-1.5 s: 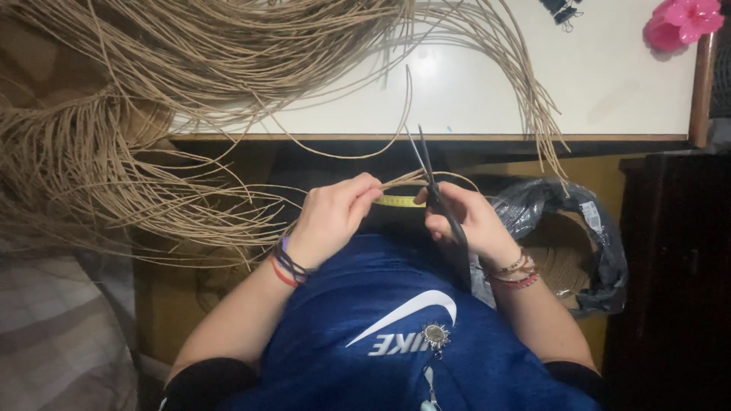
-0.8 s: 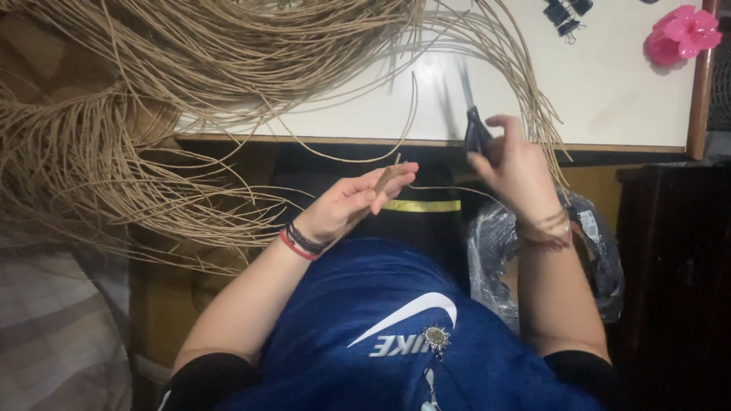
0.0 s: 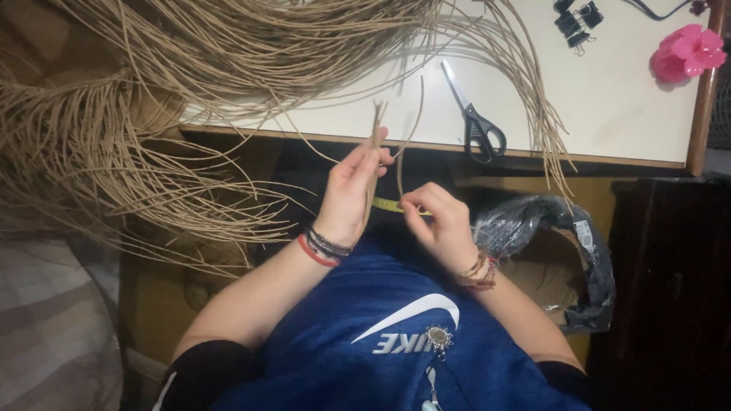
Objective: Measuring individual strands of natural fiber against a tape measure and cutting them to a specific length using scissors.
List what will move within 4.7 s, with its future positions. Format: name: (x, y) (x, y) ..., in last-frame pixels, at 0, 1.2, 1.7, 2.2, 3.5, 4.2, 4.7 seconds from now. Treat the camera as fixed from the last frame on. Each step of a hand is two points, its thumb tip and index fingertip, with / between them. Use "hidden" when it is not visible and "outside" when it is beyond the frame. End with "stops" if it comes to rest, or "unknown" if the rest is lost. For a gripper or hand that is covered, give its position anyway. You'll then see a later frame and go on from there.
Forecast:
small bundle of tan fiber strands: (375, 148) (342, 171) (345, 228) (415, 207) (409, 215) (402, 219) (395, 188)
left hand: (375, 151)/(386, 165) (217, 100)/(236, 90) (441, 244)/(455, 207) (307, 201)/(297, 206) (353, 219)/(346, 219) (372, 227)/(367, 229) (391, 194)/(392, 214)
right hand: (404, 201)/(401, 203) (451, 222)/(450, 244) (439, 233)/(449, 239) (530, 235)/(539, 243) (474, 217)/(470, 212) (446, 215)/(441, 215) (486, 144)/(496, 111)

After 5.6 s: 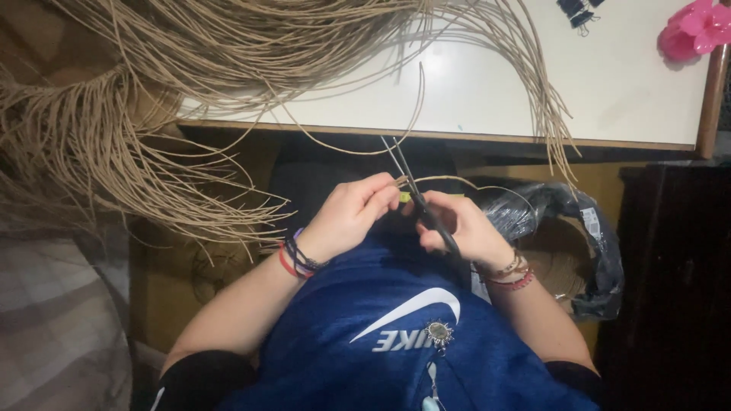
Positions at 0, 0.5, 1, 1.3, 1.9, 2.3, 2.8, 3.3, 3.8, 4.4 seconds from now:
black-handled scissors: (419, 199) (462, 175) (481, 94) stops
yellow tape measure: (405, 198) (405, 198) (405, 198) (405, 198) (405, 198) (405, 198) (405, 198) (405, 198) (444, 183) (427, 213)
small bundle of tan fiber strands: (397, 183) (397, 178) (392, 169) (402, 195) (351, 160) outside outside hidden hidden hidden
single tan fiber strand: (455, 178) (436, 184) hidden hidden hidden hidden hidden hidden hidden (431, 175)
left hand: (395, 188)/(394, 209) (397, 185)/(396, 211) (391, 173)/(411, 192) (390, 198)/(401, 148) (252, 23)/(273, 56) outside outside (385, 42)/(426, 12) (432, 166)/(428, 165) (412, 218)/(412, 217)
right hand: (412, 243)/(411, 220) (442, 201)/(455, 173) (408, 213)/(405, 195) (420, 185)/(412, 192) (381, 209)/(361, 219) (494, 157)/(480, 144) outside outside (468, 165)/(454, 154) (445, 192)/(428, 190)

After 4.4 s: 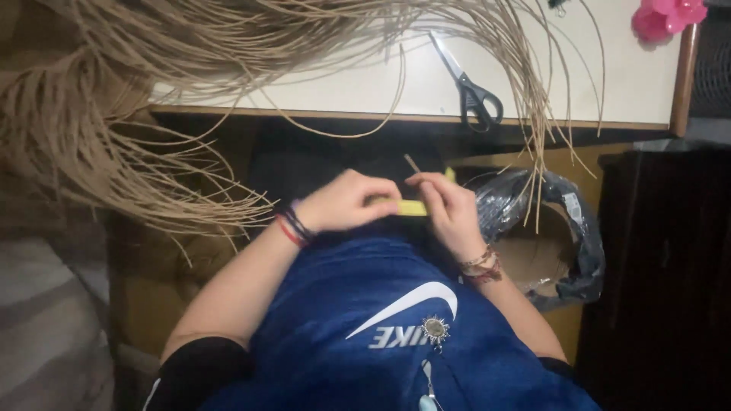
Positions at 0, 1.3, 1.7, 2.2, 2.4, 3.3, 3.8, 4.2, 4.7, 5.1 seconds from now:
yellow tape measure: (411, 208) (400, 220) (399, 219) (388, 208) (374, 195) (399, 188) (383, 176) (362, 176) (416, 221) (397, 206)
single tan fiber strand: (413, 167) (426, 174) (435, 174) (443, 169) (444, 174) (395, 184) (379, 170) (361, 168) (312, 198) (397, 195)
left hand: (395, 209)/(395, 209) (381, 228)/(376, 224) (371, 231)/(371, 227) (335, 207)/(333, 204) (292, 182)/(290, 181) (381, 187)/(383, 175) (328, 135)/(328, 135) (270, 124)/(269, 123) (417, 209)/(411, 212) (336, 178)/(328, 181)
right hand: (427, 184)/(411, 182) (436, 183)/(433, 183) (440, 187)/(436, 183) (447, 189)/(440, 182) (448, 189)/(454, 187) (393, 202)/(396, 203) (426, 202)/(419, 203) (449, 216)/(447, 218) (420, 216)/(419, 216) (467, 218)/(464, 218)

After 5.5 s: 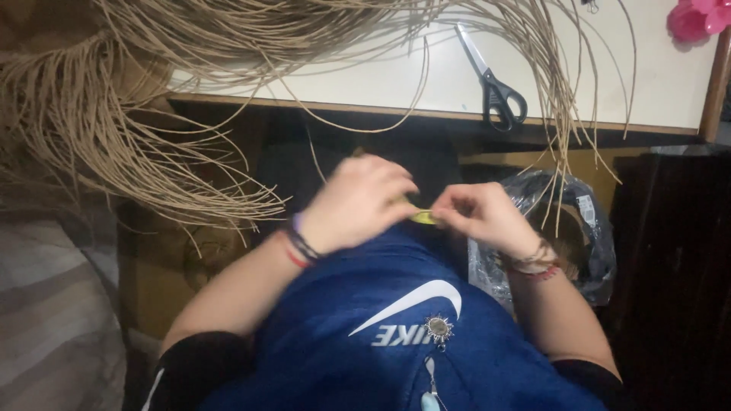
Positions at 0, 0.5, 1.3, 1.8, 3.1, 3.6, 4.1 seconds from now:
yellow tape measure: (423, 217) (404, 201) (412, 208) (432, 222) (431, 217) (422, 213) (419, 211)
single tan fiber strand: (418, 209) (406, 194) (413, 200) (327, 190) (430, 210) (422, 205) (418, 205)
left hand: (411, 201)/(406, 190) (338, 181)/(334, 182) (363, 192)/(353, 192) (430, 223)/(422, 210) (418, 211)/(411, 215) (386, 201)/(377, 211) (376, 201)/(357, 215)
right hand: (435, 215)/(435, 216) (486, 220)/(483, 218) (473, 220)/(472, 218) (433, 220)/(432, 218) (457, 215)/(452, 211) (470, 214)/(464, 212) (467, 212)/(462, 209)

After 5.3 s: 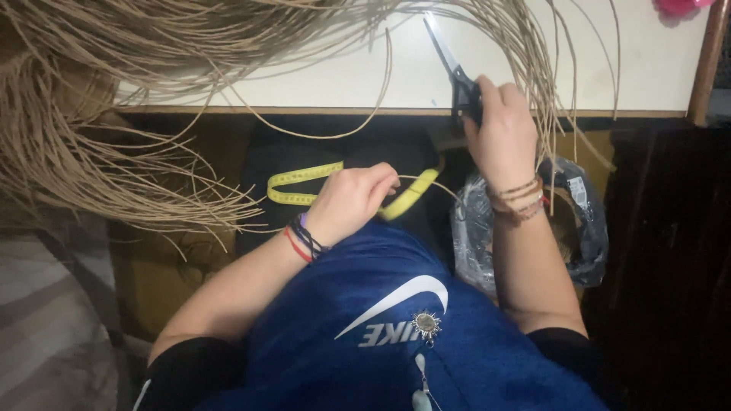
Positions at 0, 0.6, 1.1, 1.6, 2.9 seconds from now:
black-handled scissors: (458, 78) (435, 214) (406, 198) (448, 109) (449, 105)
yellow tape measure: (331, 174) (403, 140) stops
single tan fiber strand: (409, 178) (394, 159) (400, 176) (340, 205) (398, 187)
left hand: (396, 182)/(393, 189) (383, 164)/(386, 181) (393, 184)/(389, 205) (372, 172)/(370, 196) (399, 178)/(403, 189)
right hand: (471, 117)/(482, 79) (435, 269)/(428, 229) (393, 236)/(398, 209) (447, 155)/(468, 118) (401, 197)/(379, 206)

